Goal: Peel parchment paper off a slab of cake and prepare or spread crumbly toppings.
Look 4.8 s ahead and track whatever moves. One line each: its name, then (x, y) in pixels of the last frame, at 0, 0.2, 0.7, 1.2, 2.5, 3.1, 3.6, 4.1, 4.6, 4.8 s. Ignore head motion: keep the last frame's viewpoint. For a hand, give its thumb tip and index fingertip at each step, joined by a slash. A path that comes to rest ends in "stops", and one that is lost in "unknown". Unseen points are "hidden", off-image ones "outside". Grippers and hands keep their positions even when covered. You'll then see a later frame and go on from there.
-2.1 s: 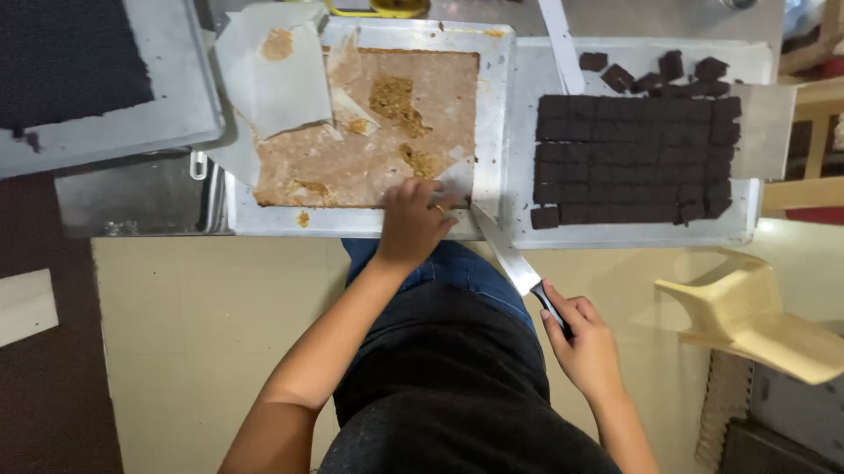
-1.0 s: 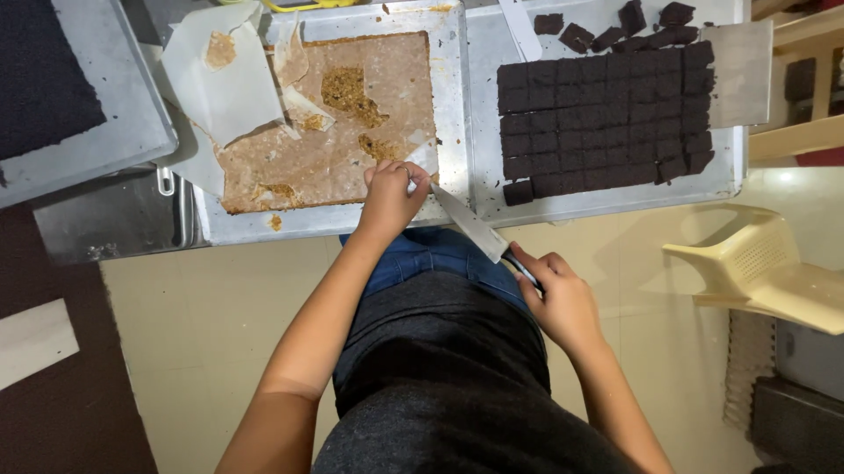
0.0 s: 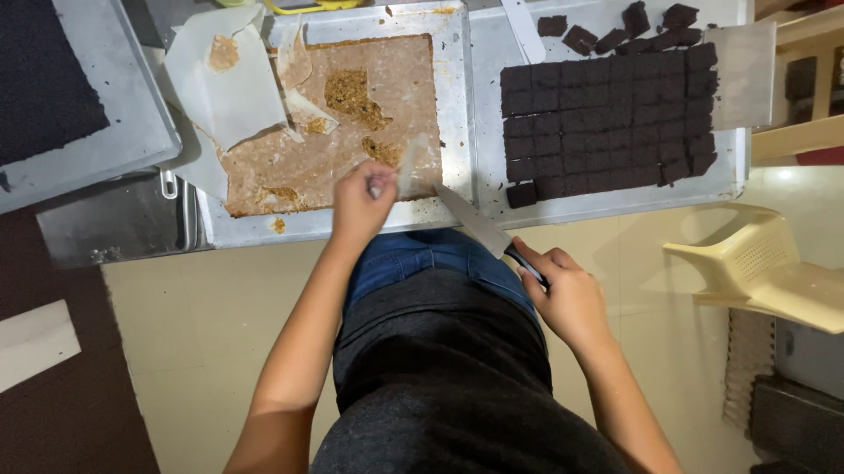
black-handled kitchen knife: (493, 238) (494, 239) (497, 236) (495, 238) (456, 220) (325, 221) (282, 237) (272, 249) stops
small white parchment scrap: (407, 167) (353, 154) (390, 172) (389, 184) hidden hidden hidden hidden hidden hidden
large stained parchment sheet: (228, 80) (228, 80) (228, 80) (228, 80) (206, 47) (186, 33) stops
left hand: (394, 181)/(392, 177) (333, 171)/(331, 167) (418, 206)/(414, 184) (409, 196)/(411, 195) (248, 99)/(217, 52) (234, 196)/(220, 180) (212, 187)/(196, 164) (250, 187)/(248, 165) (256, 181)/(253, 160) (254, 181)/(256, 160)
right hand: (523, 273)/(515, 241) (523, 272)/(516, 241) (527, 270)/(522, 240) (524, 271)/(523, 239) (489, 247)/(483, 213) (358, 254)/(343, 221) (300, 279)/(297, 246) (279, 294)/(286, 263) stops

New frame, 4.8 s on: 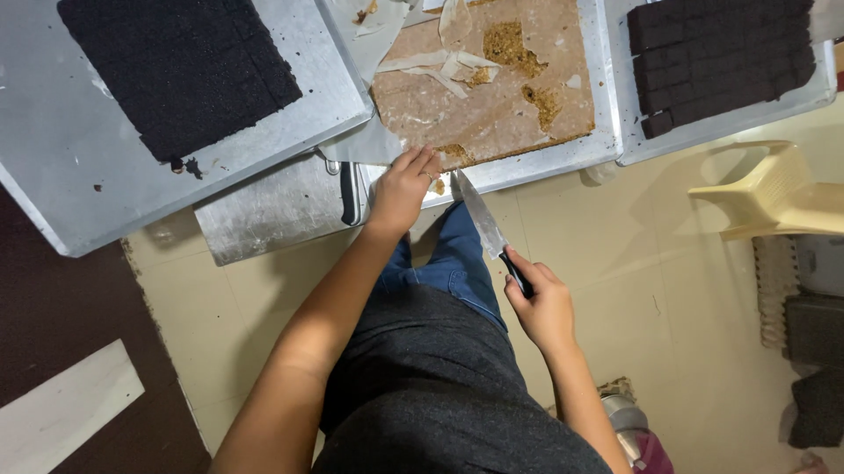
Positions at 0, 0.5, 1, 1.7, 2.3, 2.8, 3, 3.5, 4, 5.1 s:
black-handled kitchen knife: (491, 236) (488, 236) (494, 230) (472, 228) (471, 216) (468, 210) (461, 208) (458, 202) (454, 177) (451, 156)
left hand: (433, 178)/(437, 156) (436, 178)/(438, 158) (425, 180)/(438, 156) (417, 181)/(416, 152) (414, 177)/(413, 149) stops
right hand: (508, 280)/(509, 250) (504, 279)/(505, 250) (512, 273)/(508, 245) (484, 266)/(481, 238) (483, 251)/(480, 221) (474, 249)/(475, 219) (467, 250)/(469, 220) (462, 235)/(464, 207) (462, 207)/(460, 178) (458, 175)/(458, 147)

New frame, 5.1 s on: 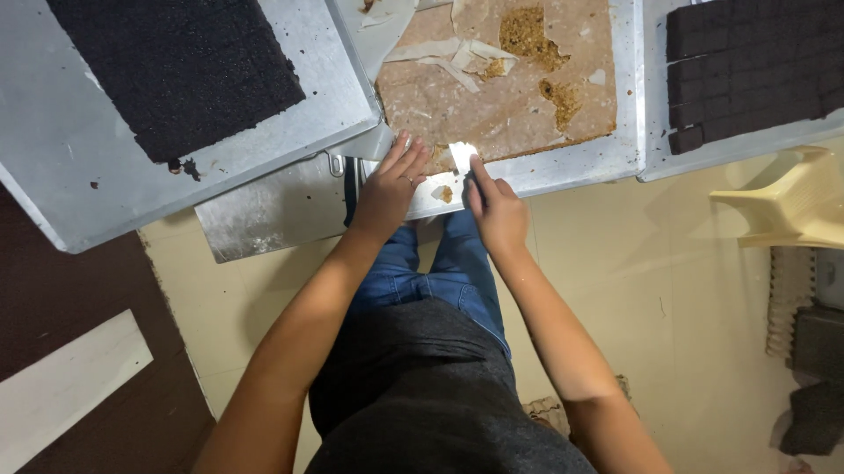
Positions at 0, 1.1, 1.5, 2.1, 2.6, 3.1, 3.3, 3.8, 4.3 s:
left hand: (423, 180)/(429, 151) (422, 179)/(425, 148) (422, 180)/(425, 149) (422, 182)/(425, 150) (417, 168)/(387, 124) stops
right hand: (473, 185)/(476, 157) (493, 209)/(499, 183) (476, 201)/(488, 176) (480, 191)/(488, 165) (487, 182)/(485, 161) (502, 191)/(501, 168) (497, 189)/(494, 166) (478, 188)/(479, 187) (473, 185)/(477, 202)

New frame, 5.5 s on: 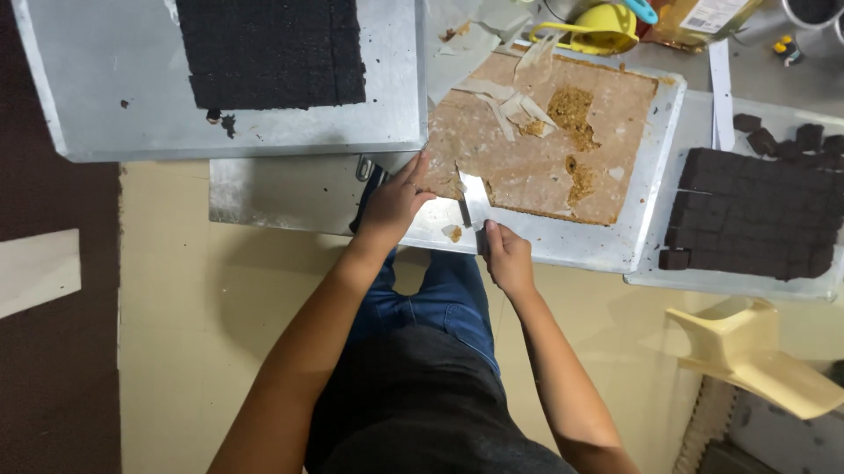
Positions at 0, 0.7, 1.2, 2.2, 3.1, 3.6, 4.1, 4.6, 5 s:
black-handled kitchen knife: (477, 207) (482, 204) (475, 204) (474, 204) (471, 199) (472, 209) (473, 208) (466, 217) (475, 241)
right hand: (489, 221)/(481, 244) (491, 207)/(488, 219) (485, 215)/(484, 234) (478, 211)/(483, 229) (475, 207)/(482, 229) (477, 214)/(487, 236) (482, 219)/(496, 239) (480, 237)/(483, 255) (484, 261)/(482, 275)

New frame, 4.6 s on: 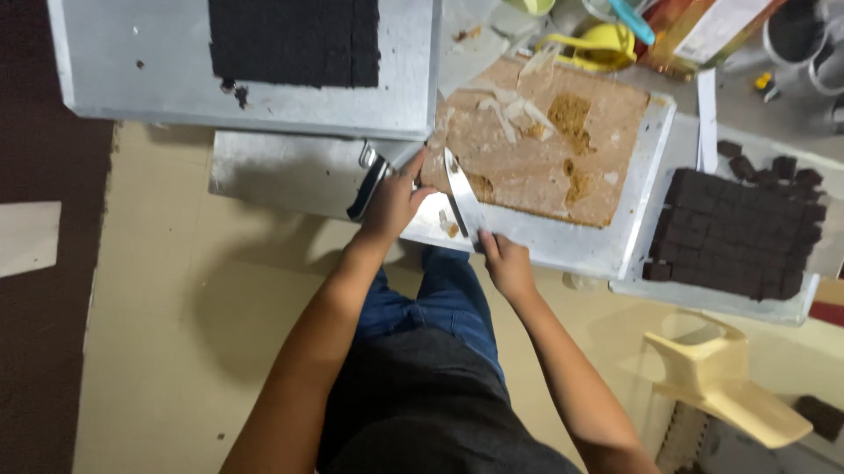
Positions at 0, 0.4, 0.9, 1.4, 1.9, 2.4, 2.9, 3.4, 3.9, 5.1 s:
black-handled kitchen knife: (470, 215) (478, 238) (465, 215) (461, 198) (455, 206) (469, 208) (471, 211) (458, 200) (475, 200) (489, 235)
left hand: (436, 192)/(423, 150) (433, 196)/(423, 155) (435, 197)/(424, 155) (434, 198)/(424, 154) (435, 203)/(426, 159) (438, 200)/(429, 157) (438, 198)/(428, 156) (437, 200)/(428, 158) (437, 201)/(427, 160) (445, 211)/(436, 162)
right hand: (483, 234)/(483, 253) (486, 257)/(483, 272) (473, 228)/(470, 250) (465, 205)/(465, 227) (461, 222)/(450, 251) (476, 220)/(461, 243) (480, 220)/(472, 238) (468, 209)/(462, 227) (480, 202)/(476, 226) (496, 249)/(483, 269)

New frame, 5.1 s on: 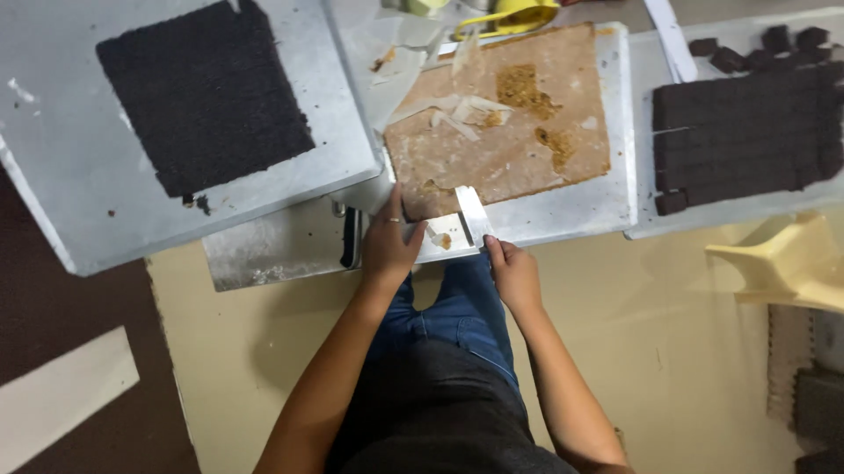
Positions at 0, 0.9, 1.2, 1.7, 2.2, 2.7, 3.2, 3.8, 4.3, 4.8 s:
black-handled kitchen knife: (479, 226) (476, 262) (466, 245) (452, 225) (457, 237) (471, 248) (520, 272) (604, 247) (653, 206) (662, 185)
crumb-coated parchment strip: hidden hidden hidden (438, 163) (440, 162) (445, 160) (432, 125) (430, 108) (405, 85) (371, 77)
left hand: (426, 225)/(399, 185) (437, 177)/(447, 150) (433, 173)/(448, 159) (431, 170)/(446, 156) (438, 161)/(442, 152) (444, 156)/(443, 145) (428, 123)/(426, 124) (419, 102)/(418, 100) (382, 75)/(380, 74) (344, 72)/(339, 68)
right hand: (489, 238)/(486, 259) (471, 291)/(467, 306) (463, 265)/(462, 279) (443, 242)/(443, 259) (453, 252)/(452, 275) (467, 265)/(464, 289) (513, 292)/(505, 317) (600, 263)/(587, 287) (651, 218)/(638, 242) (665, 195)/(653, 220)

